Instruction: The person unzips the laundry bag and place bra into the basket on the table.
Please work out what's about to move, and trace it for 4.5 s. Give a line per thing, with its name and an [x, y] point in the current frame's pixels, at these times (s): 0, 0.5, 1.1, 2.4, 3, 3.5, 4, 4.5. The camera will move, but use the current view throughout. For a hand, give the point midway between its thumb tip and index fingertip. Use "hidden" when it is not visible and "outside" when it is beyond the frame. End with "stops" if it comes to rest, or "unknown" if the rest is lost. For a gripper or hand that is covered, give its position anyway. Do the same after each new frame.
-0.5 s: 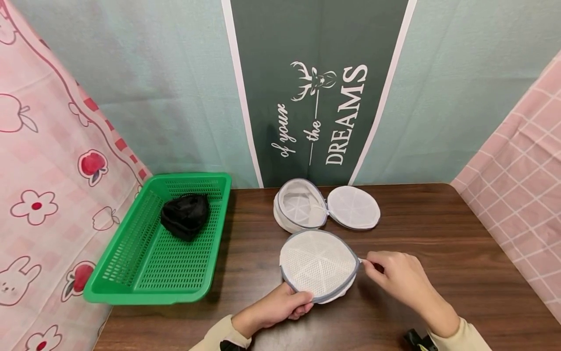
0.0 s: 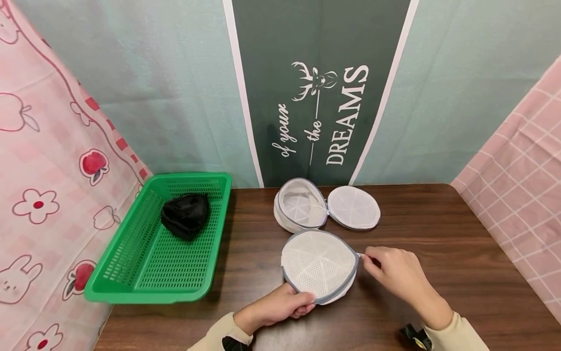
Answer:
left hand: [317, 310] [316, 308] [309, 301] [300, 284] [301, 287] [315, 305] [317, 306] [321, 309]
right hand: [379, 265] [377, 262] [382, 271] [378, 291] [373, 293] [369, 298] [364, 304] [361, 307]

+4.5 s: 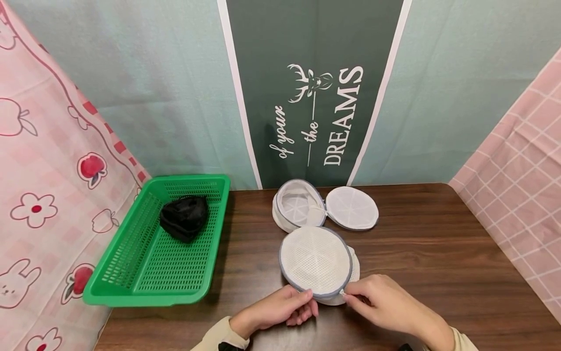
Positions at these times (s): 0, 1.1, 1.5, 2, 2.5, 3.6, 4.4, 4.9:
right hand: [359, 306] [353, 310] [353, 309] [355, 308] [363, 301] [374, 285] [377, 266] [376, 261]

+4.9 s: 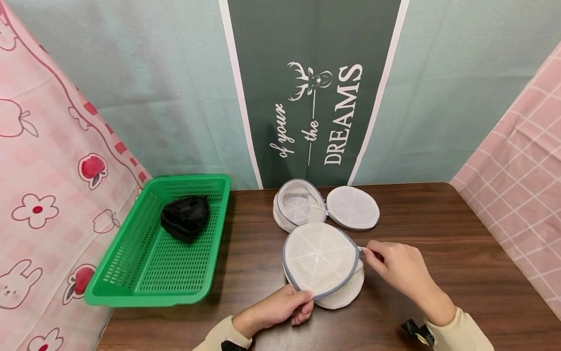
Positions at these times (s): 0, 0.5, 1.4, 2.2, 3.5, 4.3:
left hand: [313, 311] [313, 308] [315, 302] [325, 301] stops
right hand: [378, 259] [379, 263] [378, 283] [362, 304] [347, 317] [351, 313]

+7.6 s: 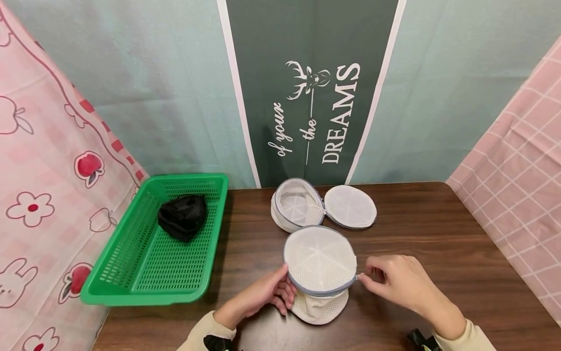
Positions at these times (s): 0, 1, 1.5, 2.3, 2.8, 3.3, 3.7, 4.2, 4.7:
left hand: [299, 284] [293, 263] [293, 268] [293, 273] stops
right hand: [375, 282] [316, 287] [307, 288] [307, 290] [309, 290] [320, 280] [339, 269] [373, 253] [399, 247]

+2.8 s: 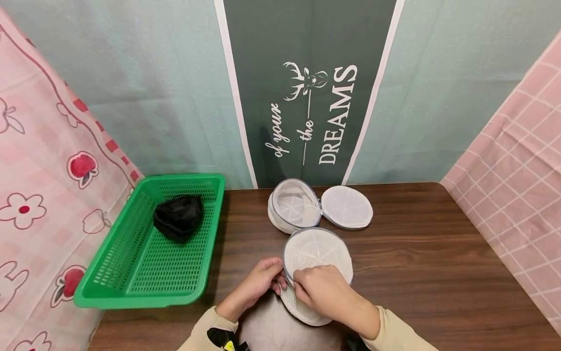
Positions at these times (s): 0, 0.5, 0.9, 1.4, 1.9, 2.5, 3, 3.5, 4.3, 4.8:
white mesh laundry bag with gray zipper: [316, 265] [312, 272] [314, 279] [315, 279] [318, 278] stops
right hand: [306, 291] [317, 281] [336, 270] [370, 253] [395, 247] [417, 255] [420, 265] [413, 275] [413, 280] [408, 270]

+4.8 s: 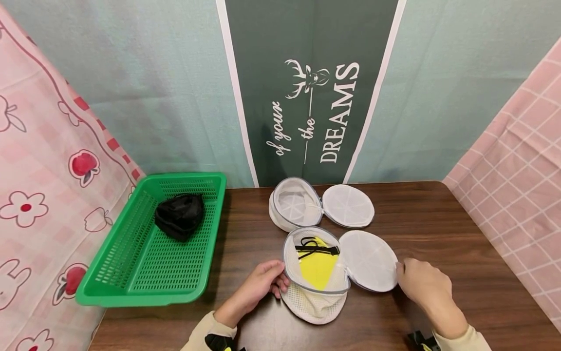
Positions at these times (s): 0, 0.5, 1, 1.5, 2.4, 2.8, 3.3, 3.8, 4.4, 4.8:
left hand: [293, 276] [287, 269] [299, 252] [324, 238] [323, 249] [323, 253] [321, 258] [322, 258] [320, 244] [317, 236]
right hand: [410, 270] [377, 283] [361, 295] [356, 296] [357, 297] [357, 298] [357, 297] [357, 298] [359, 296] [361, 294]

